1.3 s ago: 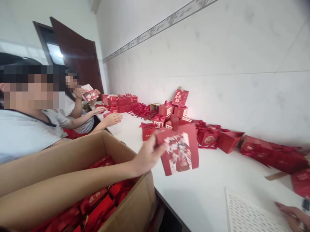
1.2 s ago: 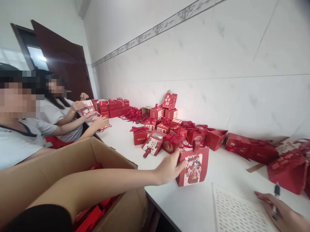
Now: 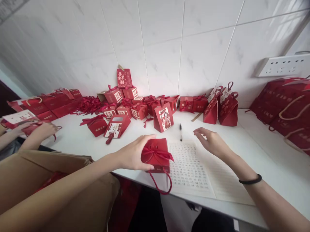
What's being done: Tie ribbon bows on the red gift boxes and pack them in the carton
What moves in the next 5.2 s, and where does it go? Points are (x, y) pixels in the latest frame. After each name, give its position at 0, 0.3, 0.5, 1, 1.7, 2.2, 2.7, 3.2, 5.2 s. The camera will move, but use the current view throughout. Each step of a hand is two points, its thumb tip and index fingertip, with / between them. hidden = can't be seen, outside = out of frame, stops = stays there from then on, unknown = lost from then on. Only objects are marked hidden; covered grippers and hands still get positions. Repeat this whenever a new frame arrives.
red gift box with ribbon bow and cord handle: (156, 155) (158, 161) (158, 162) (158, 164) (156, 162) (157, 164) (161, 164) (162, 163) (14, 199)
left hand: (152, 167)/(156, 136) (143, 148)/(142, 139) (145, 156)/(142, 162) (146, 160)/(145, 165) (149, 148)/(139, 157) (149, 147)/(145, 155) (148, 151)/(144, 160) (150, 157)/(148, 145) (12, 195)/outside
right hand: (196, 134)/(193, 135) (179, 154)/(186, 170) (172, 155)/(179, 165) (177, 153)/(181, 161) (173, 153)/(182, 170) (166, 151)/(180, 166) (174, 155)/(178, 167) (190, 159)/(190, 174) unknown

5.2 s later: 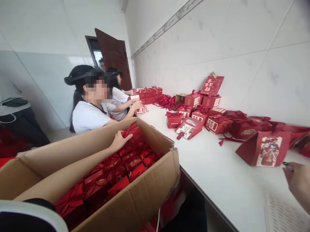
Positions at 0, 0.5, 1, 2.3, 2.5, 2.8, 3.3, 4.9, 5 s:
red gift box with ribbon bow and cord handle: (217, 124) (217, 124) (217, 124) (217, 124) (217, 124) (217, 124) (217, 124) (219, 117) (220, 114)

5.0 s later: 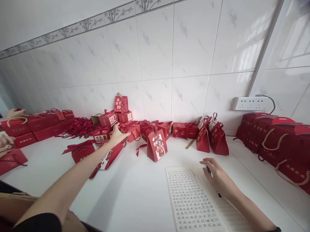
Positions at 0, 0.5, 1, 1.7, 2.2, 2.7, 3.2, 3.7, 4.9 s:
red gift box with ribbon bow and cord handle: (131, 132) (155, 204) (158, 207) (157, 209) (156, 208) (157, 208) (155, 210) (156, 208) (159, 207)
black and clear pen: (212, 179) (205, 174) (208, 187) stops
left hand: (129, 133)/(120, 123) outside/(143, 177) (144, 188)/(131, 205) (145, 217)/(135, 225) (139, 226)/(131, 231) (145, 178)/(133, 199) (146, 196)/(142, 196) (145, 196)/(143, 197) (146, 194)/(136, 207)
right hand: (203, 167)/(200, 164) (200, 175)/(196, 170) (175, 178)/(177, 202) (160, 183)/(168, 191) (166, 175)/(171, 184) (171, 179)/(184, 207) (169, 195)/(176, 204) (176, 193)/(173, 200) (178, 194)/(188, 216)

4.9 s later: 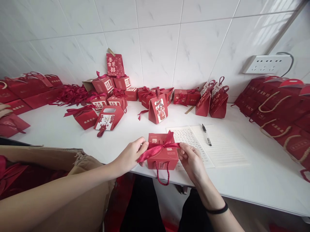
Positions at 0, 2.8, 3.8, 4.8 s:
black and clear pen: (206, 135) (205, 131) (215, 163) (212, 162)
right hand: (179, 143)/(185, 156) (205, 137)/(210, 133) (190, 156)/(194, 159) (191, 161)/(198, 171)

